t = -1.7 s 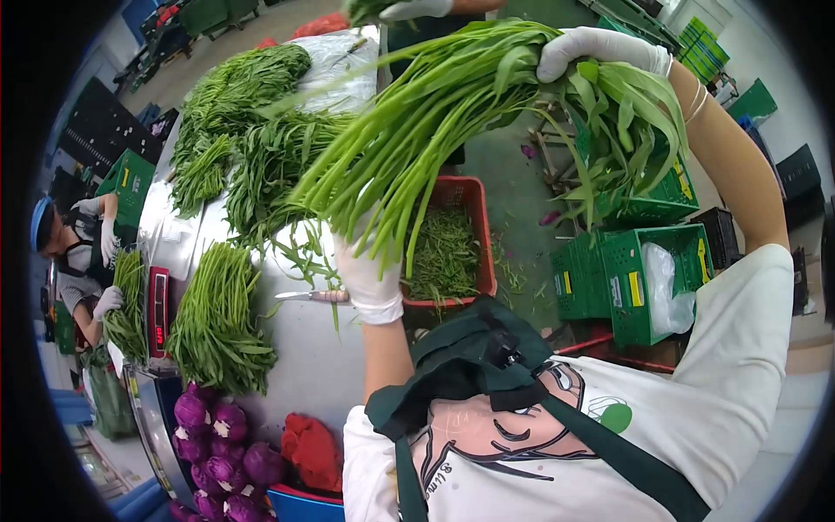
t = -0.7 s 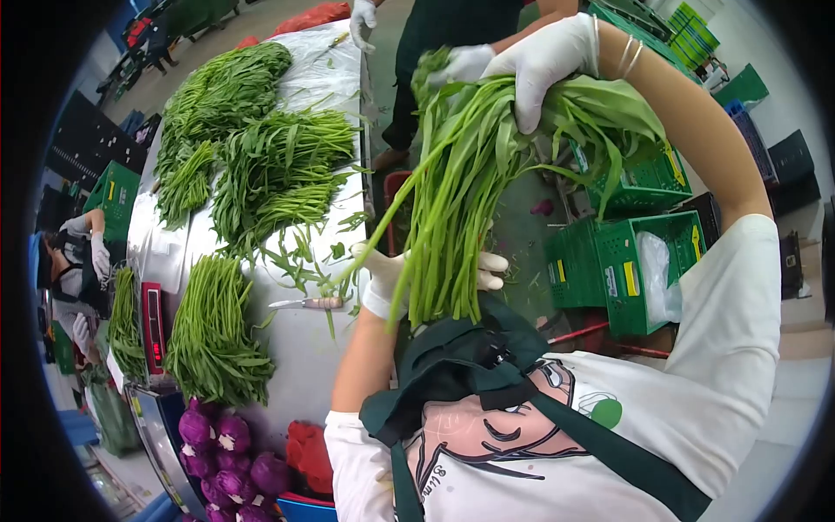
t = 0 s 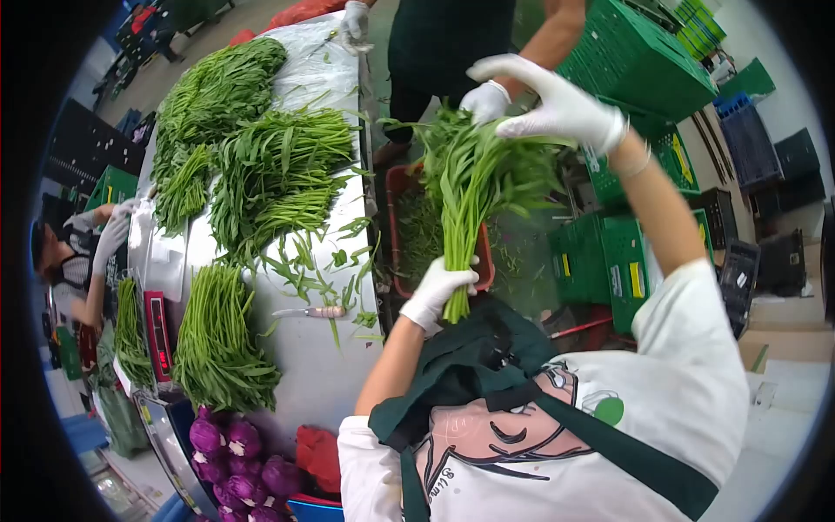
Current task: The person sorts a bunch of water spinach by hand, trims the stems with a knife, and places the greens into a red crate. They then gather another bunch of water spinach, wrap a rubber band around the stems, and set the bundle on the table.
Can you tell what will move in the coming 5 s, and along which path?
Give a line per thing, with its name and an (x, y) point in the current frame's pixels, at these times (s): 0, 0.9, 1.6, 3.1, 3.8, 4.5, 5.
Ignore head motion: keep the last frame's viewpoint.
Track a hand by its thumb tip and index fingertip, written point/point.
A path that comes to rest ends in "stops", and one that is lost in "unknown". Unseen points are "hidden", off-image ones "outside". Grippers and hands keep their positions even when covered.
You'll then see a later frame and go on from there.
bunch of water spinach: (472, 189) (467, 200) (457, 198) (409, 241) (400, 202) (416, 220) (427, 214)
left hand: (477, 276)/(479, 260) (503, 260)/(484, 242) (489, 264)/(469, 247) (427, 256)/(438, 259) (433, 273)/(410, 260) (436, 272)/(426, 273) (448, 275)/(429, 270)
right hand: (501, 133)/(479, 82) (487, 234)/(486, 211) (479, 245)/(478, 213) (453, 289)/(453, 277) (426, 270)/(424, 230) (428, 283)/(431, 273) (469, 245)/(450, 247)

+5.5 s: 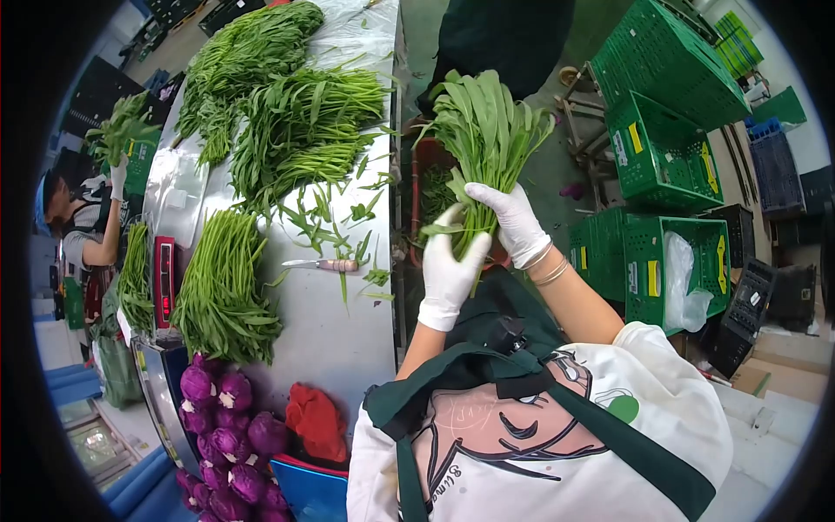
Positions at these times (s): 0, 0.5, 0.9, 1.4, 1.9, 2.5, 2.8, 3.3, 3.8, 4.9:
bunch of water spinach: (485, 163) (492, 162) (528, 157) (526, 158) (527, 160) (523, 164) (520, 163) (534, 167) (522, 171) (365, 177)
left hand: (486, 236)/(458, 207) (447, 217)/(456, 208) (441, 245)/(438, 233) (473, 207)/(467, 186) (491, 216)/(490, 219) (483, 216)/(481, 219) (479, 213)/(478, 214) (455, 217)/(450, 220) (512, 238)/(484, 200) (423, 233)/(419, 212)
right hand: (472, 187)/(470, 168) (479, 186)/(478, 172) (519, 160)/(515, 164) (528, 165)/(512, 163) (522, 186)/(501, 167) (514, 187)/(504, 162) (509, 183)/(502, 162) (533, 167)/(521, 163) (528, 171)/(505, 168) (482, 199)/(481, 185)

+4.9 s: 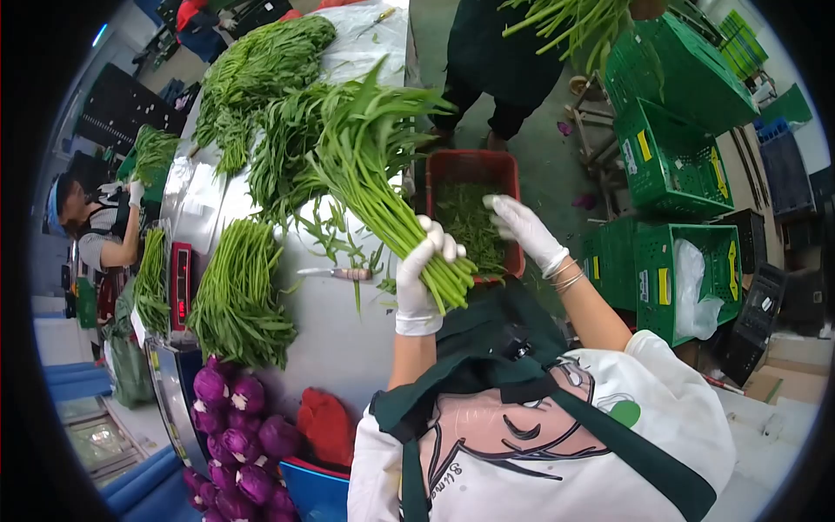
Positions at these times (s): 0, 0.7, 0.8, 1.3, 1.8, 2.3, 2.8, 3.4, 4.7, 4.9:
bunch of water spinach: (376, 189) (322, 243) (322, 243) (334, 230) (328, 273) (350, 268) (348, 243) (340, 252) (355, 251) (353, 253)
left hand: (430, 241)/(427, 222) (435, 276)/(419, 260) (437, 275)/(413, 260) (436, 271)/(426, 253) (419, 283)/(413, 286) (431, 291)/(425, 287) (428, 316)/(419, 309) (426, 326)/(416, 318) (401, 326)/(408, 316) (406, 321)/(412, 309)
right hand: (490, 209)/(490, 196) (427, 327)/(395, 258) (427, 310)/(408, 266) (418, 305)/(404, 269) (423, 224)/(423, 215) (393, 256)/(395, 240) (440, 218)/(444, 209) (446, 223)/(441, 217) (401, 285)/(411, 280) (400, 298)/(403, 291)

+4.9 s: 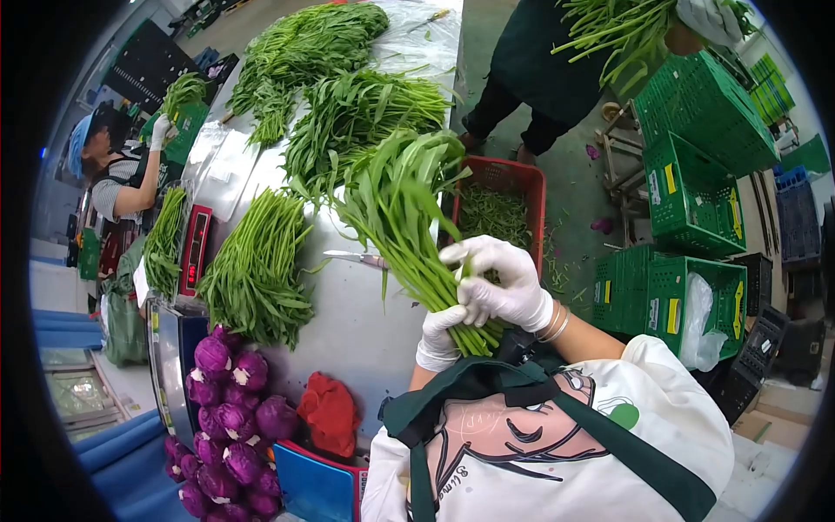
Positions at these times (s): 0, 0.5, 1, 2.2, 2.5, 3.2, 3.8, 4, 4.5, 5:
bunch of water spinach: (411, 235) (387, 230) (413, 221) (430, 175) (469, 193) (494, 198) (512, 202) (518, 204) (490, 212) (503, 255)
left hand: (457, 309)/(461, 299) (457, 290)/(447, 284) (484, 282)/(472, 260) (502, 276)/(465, 229) (422, 240)/(440, 220) (297, 298)/(357, 202) (251, 331)/(259, 250) (286, 312)/(271, 271) (531, 258)/(545, 207) (559, 257)/(557, 251)
right hand: (463, 284)/(466, 277) (510, 229)/(504, 240) (451, 276)/(459, 264) (454, 236)/(452, 213) (533, 232)/(533, 236) unknown

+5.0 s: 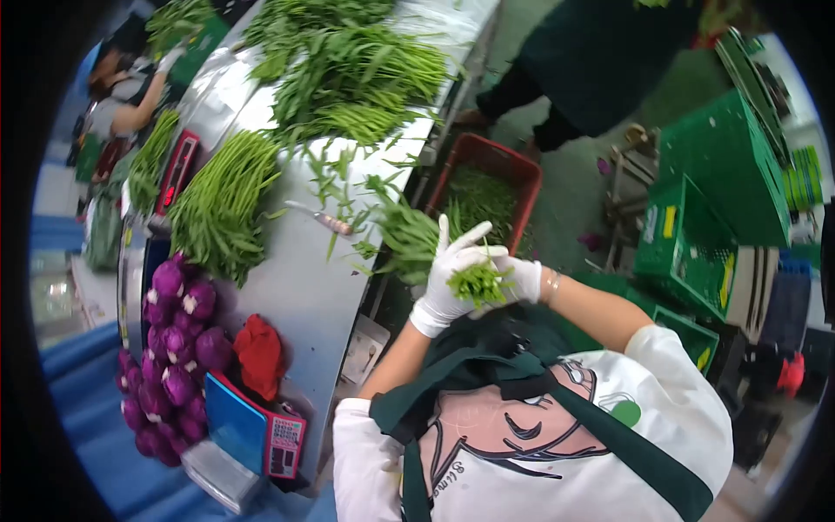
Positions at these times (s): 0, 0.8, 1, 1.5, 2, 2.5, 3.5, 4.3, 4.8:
bunch of water spinach: (437, 254) (353, 362) (365, 339) (405, 309) (415, 305) (422, 298) (492, 283) (470, 303) (453, 315)
curved knife with wooden handle: (321, 217) (319, 216) (388, 224) (483, 256) (499, 260) (497, 245) (521, 231) (457, 254) (505, 199)
left hand: (494, 275)/(493, 268) (355, 325)/(355, 330) (371, 300)/(372, 306) (446, 257)/(434, 261) (458, 257)/(446, 260) (471, 250)/(460, 254) (505, 252)/(498, 261) (451, 292)/(447, 298) (417, 298)/(418, 301)
right hand: (470, 286)/(449, 291) (329, 217)/(335, 224) (384, 231)/(394, 234) (498, 273)/(499, 257) (508, 274)/(511, 262) (508, 258)/(512, 252) (532, 246)/(535, 235) (496, 259)/(499, 248) (520, 227)/(525, 222)

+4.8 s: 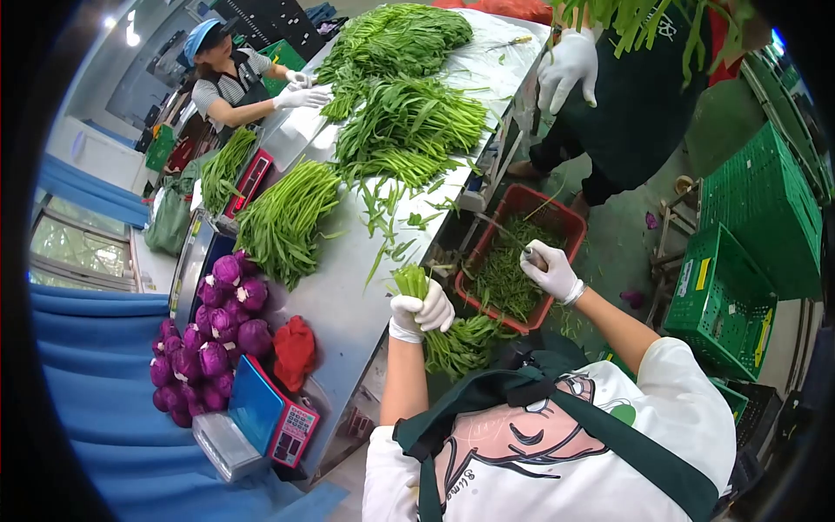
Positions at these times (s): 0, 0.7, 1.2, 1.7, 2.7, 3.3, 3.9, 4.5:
bunch of water spinach: (441, 326) (398, 331) (289, 357) (257, 295) (273, 248) (264, 273) (218, 225) (253, 217)
curved knife with wooden handle: (515, 240) (435, 205) (425, 254) (382, 246) stops
left hand: (412, 305)/(416, 311) (383, 310)/(411, 272) (283, 328)/(279, 320) (270, 275)/(266, 275) (278, 230)/(281, 215) (292, 245)/(287, 246) (276, 287)/(250, 281) (300, 292)/(276, 286)
right hand: (524, 266)/(529, 261) (427, 249)/(429, 250) (424, 268)/(423, 253) (296, 332)/(281, 264) (273, 260)/(270, 237) (286, 252)/(302, 260) (251, 193)/(248, 196) (283, 180)/(273, 178)

